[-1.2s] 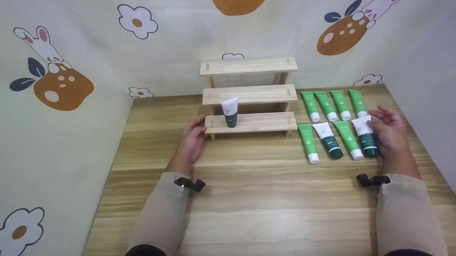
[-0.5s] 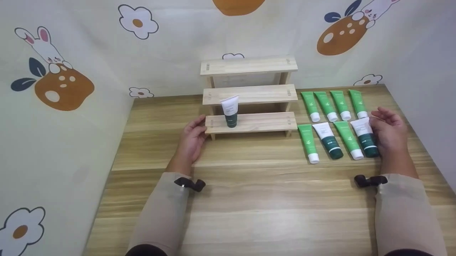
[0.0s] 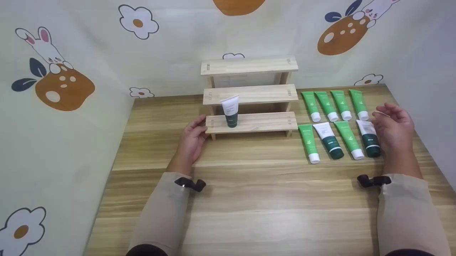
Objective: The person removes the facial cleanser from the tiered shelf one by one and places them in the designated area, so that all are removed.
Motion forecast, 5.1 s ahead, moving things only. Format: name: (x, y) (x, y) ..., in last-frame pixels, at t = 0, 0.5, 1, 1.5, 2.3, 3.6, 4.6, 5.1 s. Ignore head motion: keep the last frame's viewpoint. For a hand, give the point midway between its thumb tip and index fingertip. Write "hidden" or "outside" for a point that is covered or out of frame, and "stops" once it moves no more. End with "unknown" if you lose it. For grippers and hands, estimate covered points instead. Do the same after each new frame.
white and dark green cleanser tube: (231, 112) (231, 112) (231, 112) (231, 112) (231, 112) (245, 113) (283, 107) (309, 107)
right hand: (376, 110) (351, 104) (303, 108) (270, 107) (242, 108) (247, 103) (289, 94) (317, 93)

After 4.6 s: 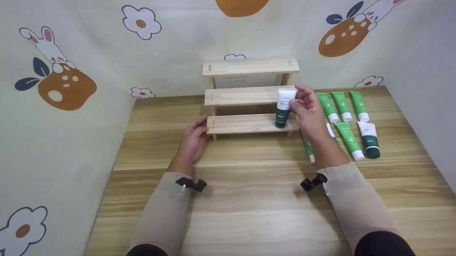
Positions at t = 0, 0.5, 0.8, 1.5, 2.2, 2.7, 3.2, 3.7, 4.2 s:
white and dark green cleanser tube: (284, 108) (310, 108) (328, 110) (375, 113) (400, 125) (393, 130) (387, 137) (387, 137) hidden
right hand: (290, 95) (318, 94) (337, 94) (387, 97) (410, 109) (403, 113) (398, 118) (398, 107) (369, 100)

